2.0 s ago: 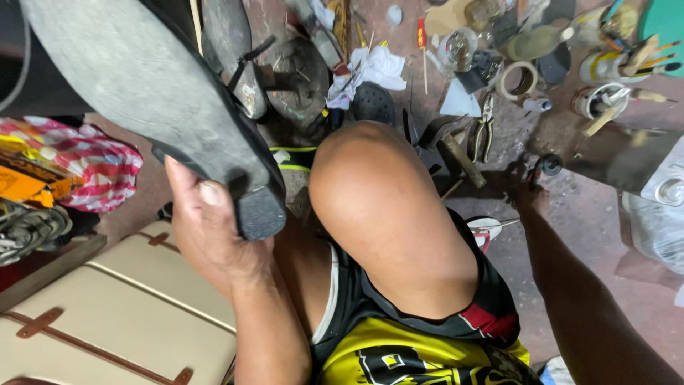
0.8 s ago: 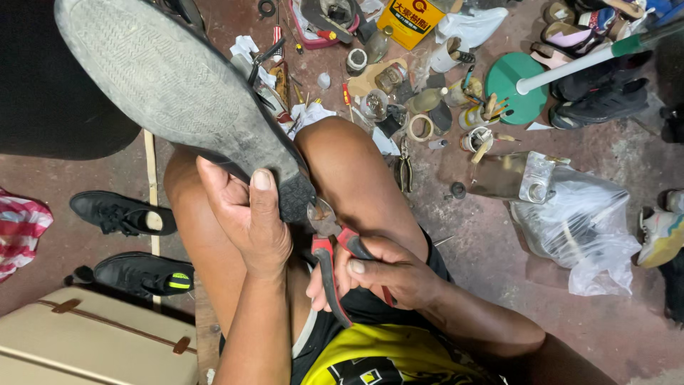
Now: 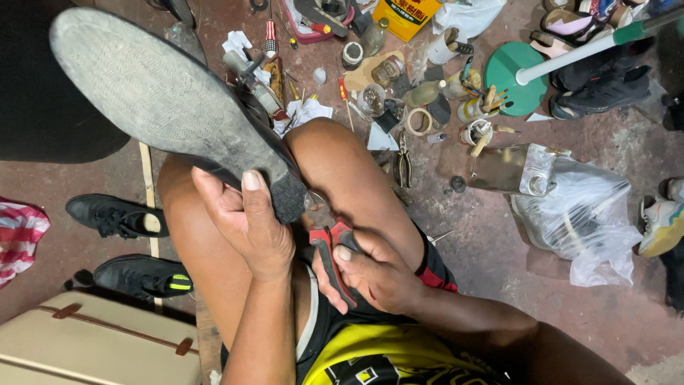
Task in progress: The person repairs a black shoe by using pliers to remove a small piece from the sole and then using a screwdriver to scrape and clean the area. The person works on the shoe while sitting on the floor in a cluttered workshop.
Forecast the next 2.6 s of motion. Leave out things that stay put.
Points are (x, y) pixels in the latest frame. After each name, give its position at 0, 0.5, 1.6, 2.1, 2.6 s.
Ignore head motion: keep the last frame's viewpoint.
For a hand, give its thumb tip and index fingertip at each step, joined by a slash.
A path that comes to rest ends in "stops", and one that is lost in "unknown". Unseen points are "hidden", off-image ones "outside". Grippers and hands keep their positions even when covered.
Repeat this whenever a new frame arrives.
black heeled shoe: (180, 105) (167, 115) (159, 126) (166, 128) (187, 118)
red-handled cutting pliers: (329, 241) (323, 245) (309, 247) (301, 251) (316, 249)
left hand: (251, 173)/(221, 145) (238, 178)/(214, 152) (227, 183)/(208, 161) (226, 187)/(208, 161) (278, 193)/(217, 156)
right hand: (340, 249)/(321, 269) (343, 260)/(334, 288) (318, 257)/(303, 277) (321, 263)/(317, 289) (332, 267)/(319, 282)

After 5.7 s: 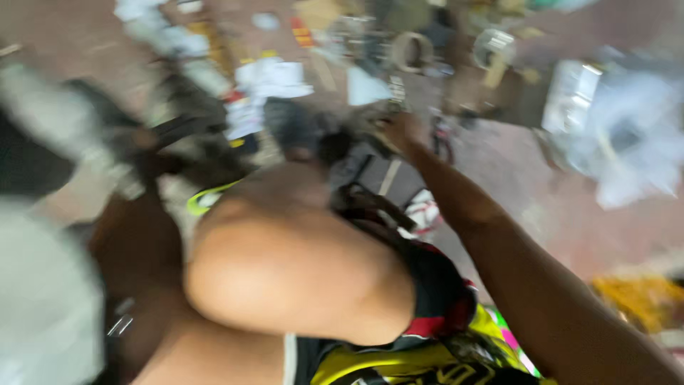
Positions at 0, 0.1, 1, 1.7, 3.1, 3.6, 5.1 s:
black heeled shoe: hidden hidden outside outside outside outside (231, 356)
small wooden-handled screwdriver: (376, 139) (375, 143) (395, 261) outside outside outside outside
right hand: (374, 122)/(389, 128) (362, 124)/(380, 129) (390, 217)/(389, 227) outside outside outside outside

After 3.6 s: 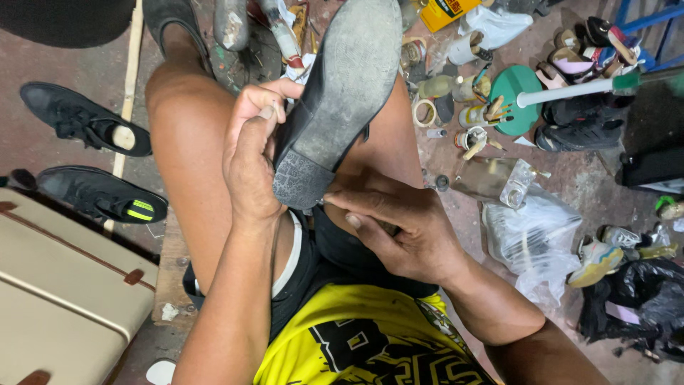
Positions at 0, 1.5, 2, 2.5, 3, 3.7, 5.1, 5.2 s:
black heeled shoe: (340, 102) (351, 103) (344, 91) (361, 112) (334, 111) (317, 112) (325, 104) (329, 106)
small wooden-handled screwdriver: (369, 217) (396, 191) (383, 168) (449, 214) (423, 216) (457, 230) (362, 221) (365, 221)
left hand: (269, 114)/(277, 119) (312, 134)/(321, 141) (309, 121)/(318, 127) (309, 134)/(308, 142) (370, 179)/(360, 178) (322, 175)/(318, 173) (240, 145)/(258, 154) (249, 150)/(266, 155)
right hand: (354, 216)/(333, 193) (403, 218)/(387, 191) (386, 188)/(381, 170) (442, 226)/(432, 198) (416, 227)/(407, 205) (448, 243)/(427, 211) (340, 226)/(310, 204) (343, 225)/(313, 205)

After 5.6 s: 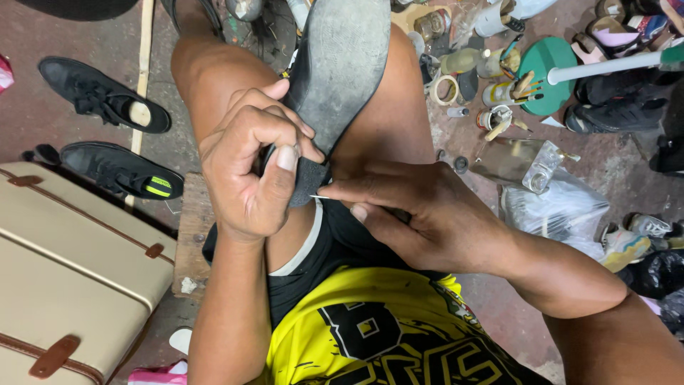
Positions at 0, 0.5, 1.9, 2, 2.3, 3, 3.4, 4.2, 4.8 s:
black heeled shoe: (333, 86) (305, 86) (283, 76) (282, 76) (251, 76) (234, 196) (231, 158) (218, 178) (242, 110)
small wooden-handled screwdriver: (369, 206) (345, 205) hidden hidden (279, 179) (186, 206) (99, 137) hidden hidden
left hand: (291, 145)/(292, 147) (275, 150)/(275, 152) (268, 129)/(268, 134) (265, 130)/(265, 135) (239, 132)/(243, 140) (173, 123)/(201, 105) (140, 103)/(177, 92) (160, 85)/(187, 83) (213, 63)/(213, 83)
right hand: (361, 214)/(324, 190) (340, 214)/(300, 191) (334, 221)/(303, 185) (332, 217)/(305, 188) (306, 220)/(296, 206) (222, 244)/(160, 209) (111, 181)/(135, 147) (238, 165)/(196, 131) (244, 151)/(257, 142)

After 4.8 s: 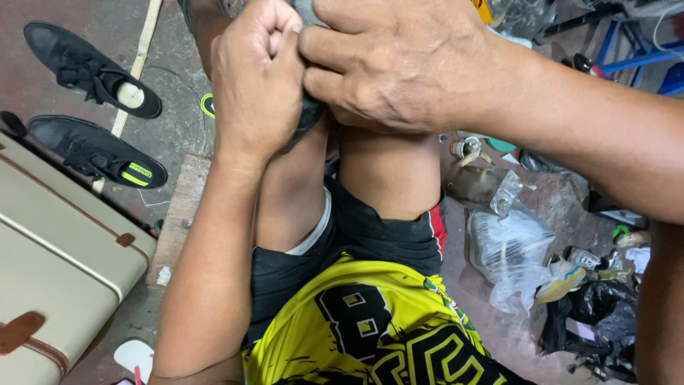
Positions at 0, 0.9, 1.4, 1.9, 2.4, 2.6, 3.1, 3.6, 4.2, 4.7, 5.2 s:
black heeled shoe: (308, 70) (321, 32) (302, 39) (296, 55) (288, 53) (287, 46) (279, 43) (280, 51) (260, 61) (271, 60) (308, 67)
small wooden-handled screwdriver: hidden outside (356, 118) (316, 141) (306, 142) (315, 142) (327, 147) (320, 146) (289, 138) (305, 143) (341, 148)
left hand: (295, 22)/(289, 41) (303, 40)/(298, 51) (255, 59)/(264, 62) (208, 67)/(228, 78) (199, 64)/(220, 76) (205, 66)/(221, 73) (234, 75)/(244, 85) (229, 75)/(240, 82) (179, 62)/(194, 69) (219, 82)/(231, 84) (304, 110)/(298, 110)
right hand: (329, 89)/(340, 84) (422, 15)/(454, 1) (328, 122)/(324, 129) (308, 150)/(286, 146) (289, 151)/(271, 146) (293, 151)/(272, 148) (307, 160)/(277, 144) (307, 152)/(277, 146) (277, 141)/(272, 149) (287, 153)/(272, 154) (334, 156)/(330, 159)

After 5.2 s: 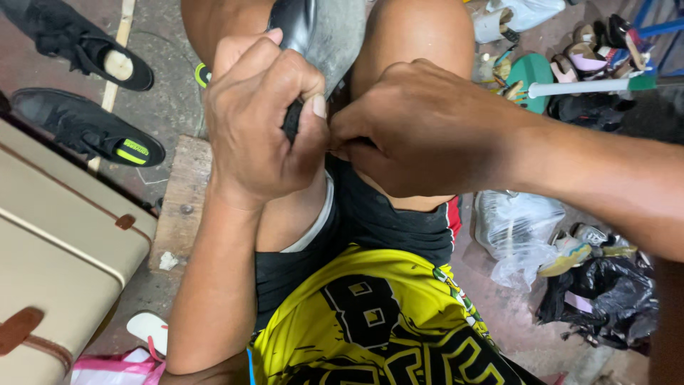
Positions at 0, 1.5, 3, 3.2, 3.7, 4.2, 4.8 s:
black heeled shoe: (321, 43) (329, 52) (328, 31) (329, 42) (328, 49) (328, 56) (319, 53)
small wooden-handled screwdriver: (358, 142) (375, 128) hidden hidden (370, 137) (369, 140) hidden
left hand: (315, 98)/(308, 98) (284, 75)/(286, 94) (296, 68)/(299, 75) (310, 77)/(305, 86) (287, 77)/(284, 84) (285, 76)/(285, 83) (302, 81)/(298, 89)
right hand: (351, 152)/(345, 155) (372, 155)/(322, 130) (344, 148)/(349, 141) (361, 159)/(364, 151) (369, 157)/(334, 143) (355, 162)/(324, 146) (347, 165)/(355, 158)

